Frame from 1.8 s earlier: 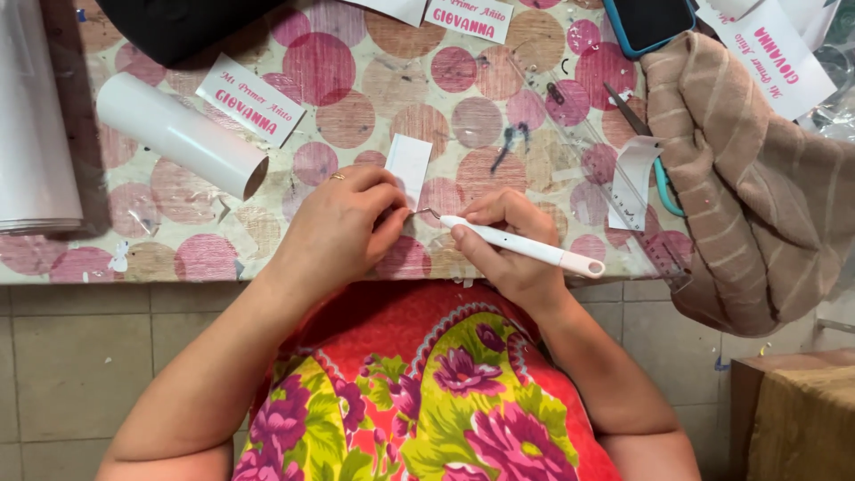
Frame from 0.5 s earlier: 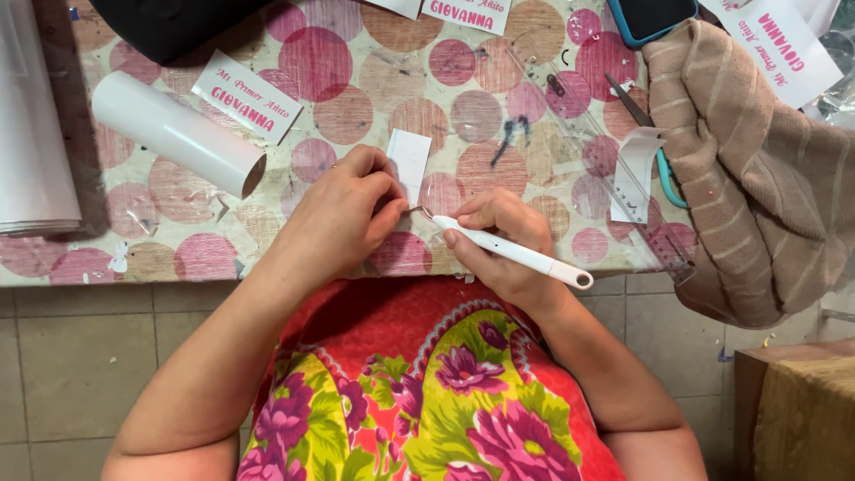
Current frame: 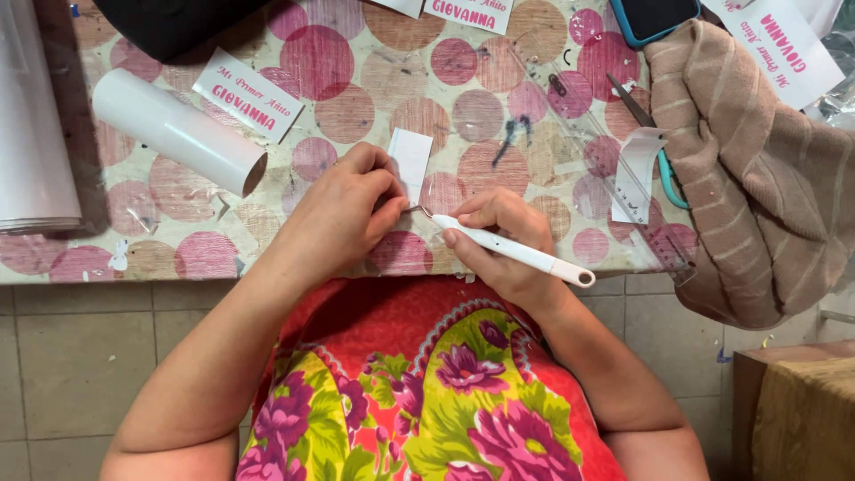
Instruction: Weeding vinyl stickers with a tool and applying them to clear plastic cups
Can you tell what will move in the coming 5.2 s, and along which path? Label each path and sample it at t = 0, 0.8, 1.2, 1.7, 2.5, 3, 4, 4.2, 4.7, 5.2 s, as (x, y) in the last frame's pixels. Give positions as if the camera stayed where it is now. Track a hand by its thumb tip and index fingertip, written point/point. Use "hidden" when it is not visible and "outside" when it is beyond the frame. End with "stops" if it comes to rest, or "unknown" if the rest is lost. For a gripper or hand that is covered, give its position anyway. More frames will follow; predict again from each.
white weeding hook tool: (509, 247) (507, 248) (510, 245) (508, 247) (506, 247) (505, 247) (492, 239) stops
left hand: (403, 203)/(392, 202) (399, 190)/(386, 189) (398, 189)/(386, 188) (400, 193)/(386, 191) (396, 182)/(384, 180) stops

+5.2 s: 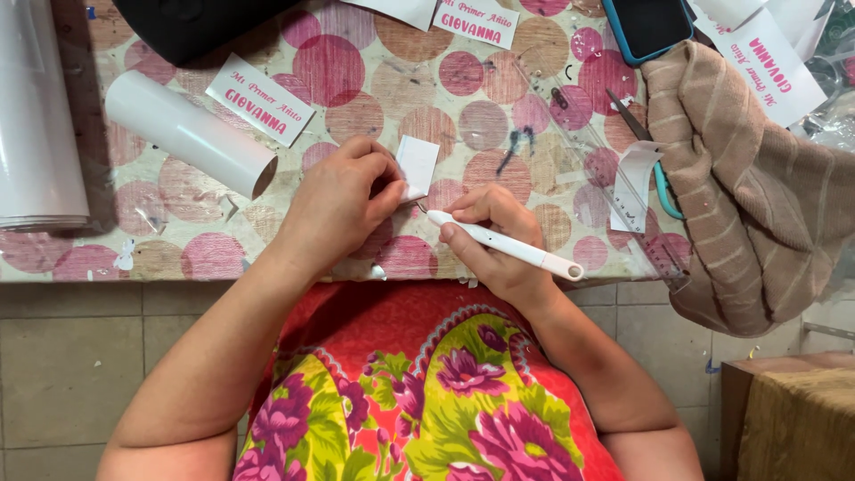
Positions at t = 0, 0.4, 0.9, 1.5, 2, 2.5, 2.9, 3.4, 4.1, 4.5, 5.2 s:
left hand: (403, 186)/(391, 186) (404, 188)/(393, 189) (403, 186)/(391, 189) (404, 189)/(393, 190) (400, 193)/(395, 188) (402, 187)/(397, 177) (403, 184)/(397, 178) (404, 186)/(395, 180) (400, 178)/(396, 168) (405, 170)/(398, 160) (403, 180)/(394, 170)

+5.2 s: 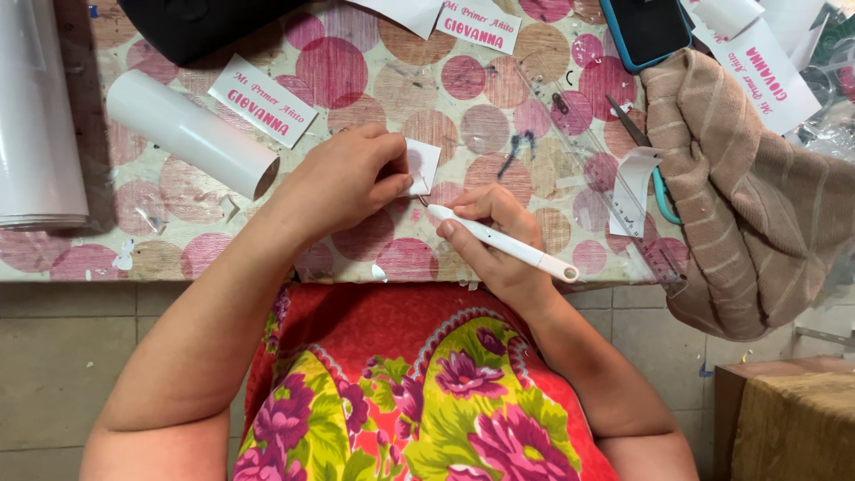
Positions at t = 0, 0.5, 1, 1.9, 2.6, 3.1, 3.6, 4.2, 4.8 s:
white weeding hook tool: (500, 240) (498, 242) (499, 240) (496, 244) (498, 238) (499, 239) (495, 240) (518, 240) (513, 242)
left hand: (405, 183)/(395, 173) (403, 182)/(395, 174) (402, 181)/(394, 170) (406, 163)/(403, 153) (410, 165)/(405, 155) (411, 168)/(404, 156) (408, 164)/(405, 154) (406, 168)/(410, 171) (414, 183)/(410, 171)
right hand: (448, 222)/(460, 216) (445, 222)/(456, 217) (446, 222)/(460, 217) (445, 223)/(457, 219) (449, 218)/(462, 211) (447, 221)/(460, 213) (443, 219)/(455, 214) (471, 213)/(483, 214) (467, 217)/(480, 217)

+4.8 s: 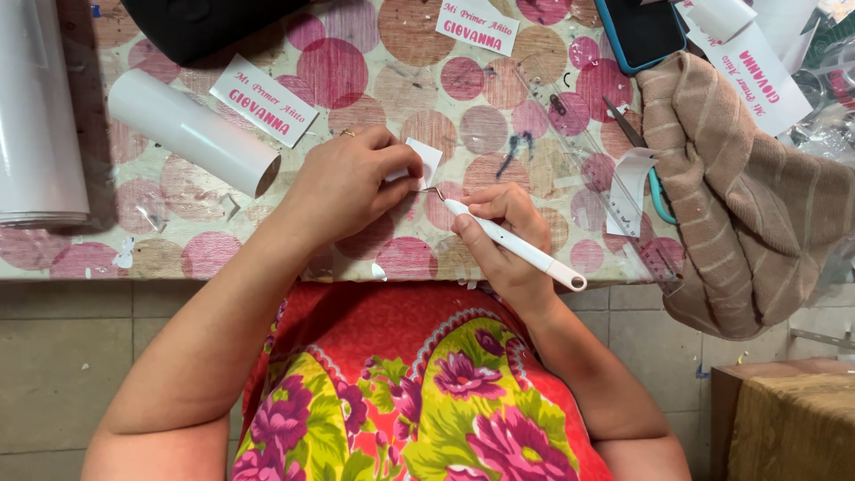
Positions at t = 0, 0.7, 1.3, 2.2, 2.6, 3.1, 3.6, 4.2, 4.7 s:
white weeding hook tool: (512, 242) (509, 245) (509, 246) (506, 248) (505, 248) (508, 248) (507, 247) (510, 244) (518, 215)
right hand: (465, 217)/(479, 218) (461, 221)/(475, 221) (462, 219)/(476, 220) (460, 222)/(471, 223) (459, 221)/(471, 222) (462, 221)/(474, 221) (461, 221)/(473, 220) (463, 216)/(476, 220) (464, 198)/(473, 204)

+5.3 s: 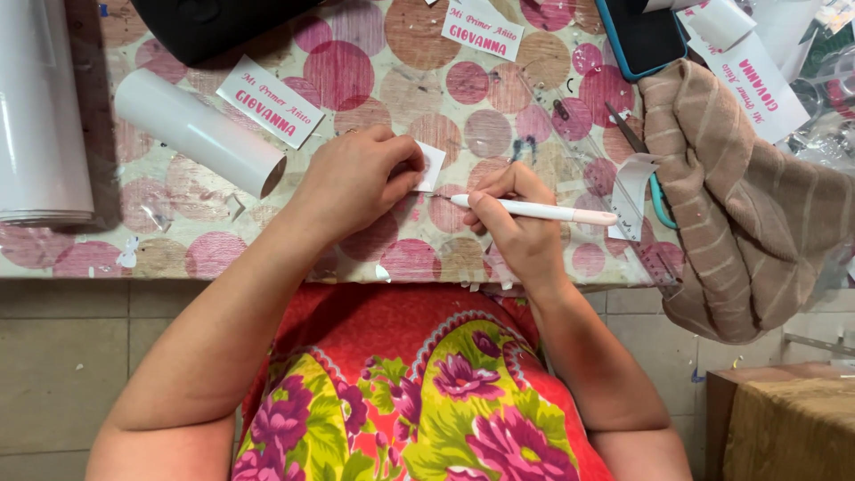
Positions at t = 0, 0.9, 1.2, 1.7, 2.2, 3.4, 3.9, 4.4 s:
white weeding hook tool: (529, 210) (530, 166) (550, 177) (524, 232) (512, 243) stops
left hand: (415, 179)/(414, 163) (415, 181)/(413, 164) (416, 181)/(413, 164) (415, 179)/(414, 163) (416, 177)/(410, 162) (416, 168)/(418, 144) (417, 155)/(413, 144) (415, 142)/(406, 135)
right hand: (474, 194)/(484, 201) (468, 169)/(481, 187) (491, 166)/(496, 175) (460, 213)/(472, 206) (454, 219)/(466, 214) stops

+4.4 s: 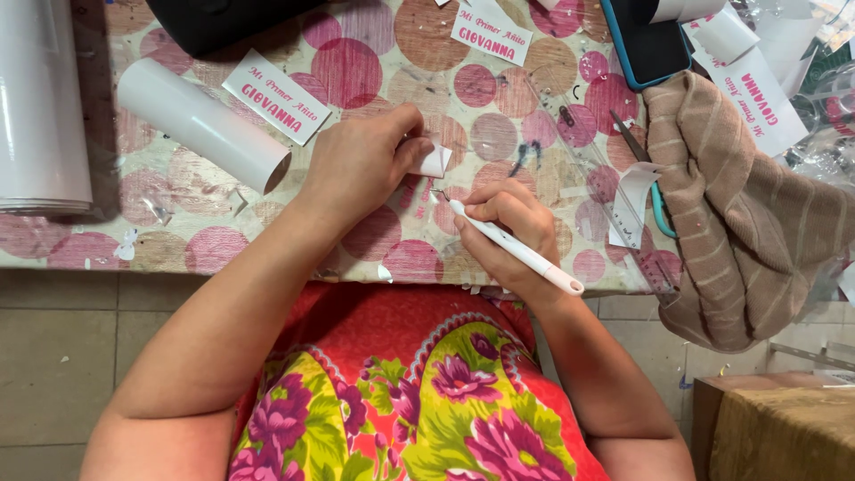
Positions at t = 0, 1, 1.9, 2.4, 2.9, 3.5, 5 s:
white weeding hook tool: (513, 244) (512, 245) (512, 244) (512, 244) (515, 242) (520, 226) (505, 234)
small white sticker backing sheet: (432, 159) (430, 156) (430, 150) (431, 145) stops
left hand: (421, 143)/(413, 136) (408, 157)/(409, 148) (408, 145)/(416, 132) (410, 138)/(417, 126) (413, 143)/(425, 125) (418, 157)/(425, 140) (417, 149)/(424, 128)
right hand: (457, 217)/(469, 217) (460, 218)/(470, 215) (462, 219)/(469, 215) (460, 218)/(468, 215) (460, 217)/(473, 216) (466, 197)/(481, 191) (455, 203)/(465, 201)

